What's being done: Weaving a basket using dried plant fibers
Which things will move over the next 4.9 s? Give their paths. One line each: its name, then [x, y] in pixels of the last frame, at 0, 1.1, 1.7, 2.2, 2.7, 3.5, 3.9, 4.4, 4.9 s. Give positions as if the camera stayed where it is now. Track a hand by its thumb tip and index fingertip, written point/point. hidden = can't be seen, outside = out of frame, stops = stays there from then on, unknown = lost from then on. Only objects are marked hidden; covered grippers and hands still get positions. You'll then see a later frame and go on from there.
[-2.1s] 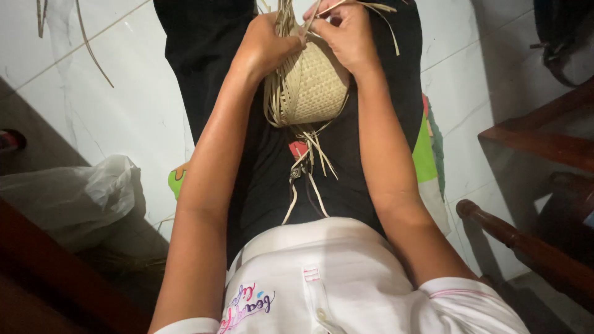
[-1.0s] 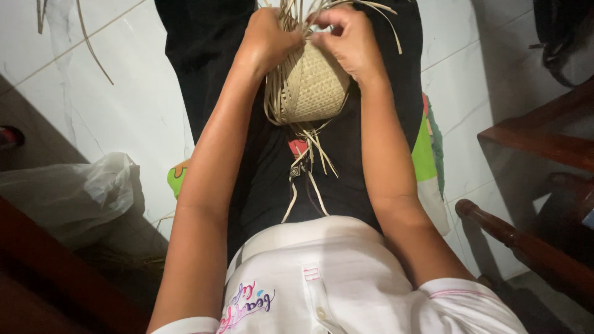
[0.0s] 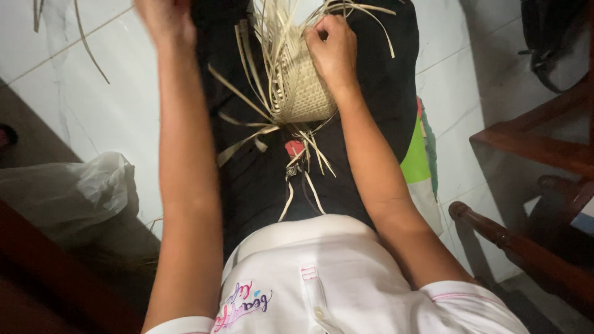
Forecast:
partly woven straw basket: [303, 77] [296, 83] [297, 78] [298, 76] [299, 74] [297, 75] [306, 75] [307, 81] [317, 74]
left hand: outside [292, 102]/[259, 53] [299, 48]/[271, 32] [298, 35]/[289, 57] [294, 0]/[260, 15] [299, 38]/[272, 16] [300, 40]/[290, 46] [301, 49]/[284, 39] [310, 101]/[300, 44]
right hand: [311, 32]/[316, 38] [311, 34]/[318, 43] [312, 33]/[319, 37] [311, 31]/[317, 37] [311, 29]/[318, 36] [312, 29]/[317, 34] [338, 72]/[348, 50] [341, 74]/[337, 84] [342, 80]/[347, 67]

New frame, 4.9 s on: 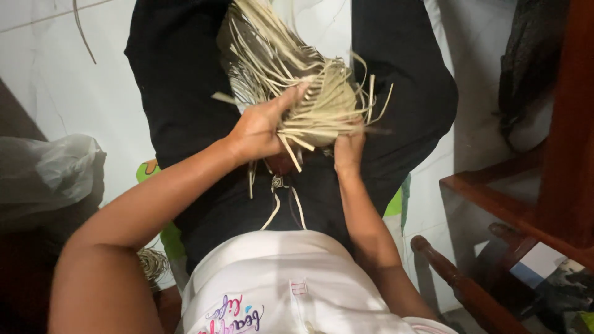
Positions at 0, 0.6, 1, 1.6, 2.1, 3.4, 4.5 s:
partly woven straw basket: [317, 107] [306, 97] [295, 101] [296, 105] [299, 105] [302, 101] [310, 100]
left hand: [308, 134]/[308, 80] [230, 145]/[250, 98] [265, 61]/[312, 13] [257, 126]/[264, 96] [256, 148]/[258, 115] [276, 124]/[292, 98] [283, 125]/[291, 75]
right hand: [339, 114]/[344, 102] [350, 120]/[344, 117] [307, 66]/[309, 48] [302, 68]/[302, 54] [303, 67]/[302, 53] [352, 107]/[351, 95] [337, 29]/[333, 42]

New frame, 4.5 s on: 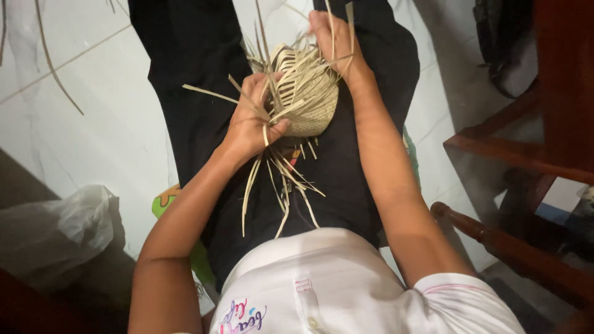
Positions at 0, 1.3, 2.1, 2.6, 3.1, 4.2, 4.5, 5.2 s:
left hand: [283, 123]/[279, 73] [268, 108]/[264, 67] [277, 104]/[273, 81] [286, 112]/[279, 98] [281, 113]/[277, 90] [284, 121]/[288, 108] [285, 114]/[282, 112] [285, 118]/[275, 82]
right hand: [311, 18]/[310, 33] [343, 98]/[340, 91] [296, 121]/[305, 119] [296, 115]/[304, 112] [296, 113]/[303, 108] [287, 112]/[293, 107] [292, 114]/[294, 113] [299, 111]/[303, 108]

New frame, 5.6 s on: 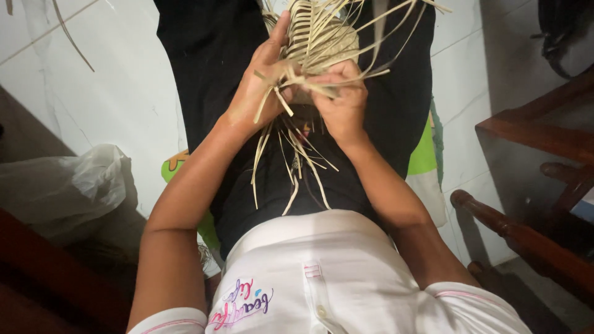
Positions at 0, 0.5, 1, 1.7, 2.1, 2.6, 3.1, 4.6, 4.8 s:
left hand: [299, 80]/[307, 55] [293, 73]/[292, 35] [296, 80]/[298, 68] [295, 78]/[301, 73] [300, 71]/[292, 20] [296, 71]/[303, 54] [300, 63]/[309, 40] [314, 66]/[310, 18] [301, 67]/[307, 36]
right hand: [305, 84]/[309, 80] [298, 63]/[303, 59] [311, 81]/[319, 79] [315, 77]/[319, 73] [304, 56]/[310, 57] [319, 65]/[325, 60] [312, 61]/[320, 51] [386, 10]/[389, 23] outside/[489, 2]

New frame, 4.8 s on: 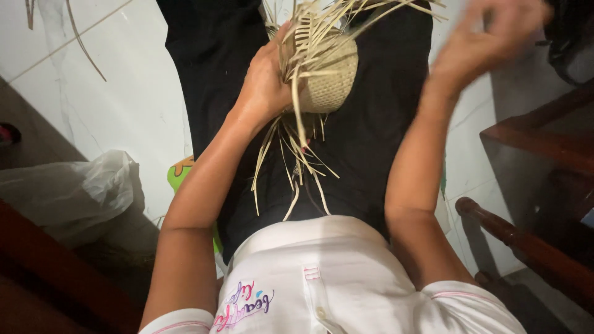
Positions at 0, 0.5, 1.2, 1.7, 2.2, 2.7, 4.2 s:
left hand: [300, 75]/[306, 46] [297, 73]/[307, 58] [301, 72]/[303, 58] [304, 63]/[304, 46] [303, 61]/[309, 41] [298, 66]/[303, 35] [306, 66]/[303, 44]
right hand: outside/[483, 12] [320, 72]/[326, 64] [309, 51]/[314, 46] [318, 55]/[326, 51] [320, 63]/[322, 60] [312, 45]/[316, 38] [327, 51]/[331, 44]

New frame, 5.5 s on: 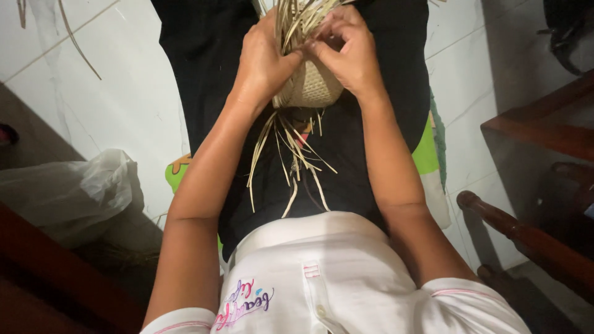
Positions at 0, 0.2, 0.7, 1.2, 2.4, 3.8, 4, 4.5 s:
right hand: [310, 41]/[318, 39] [310, 45]/[314, 40] [360, 17]/[353, 13] [306, 42]/[316, 42] [529, 2]/[522, 2] [320, 29]/[327, 29] [322, 31]/[326, 29] [310, 20]/[317, 18]

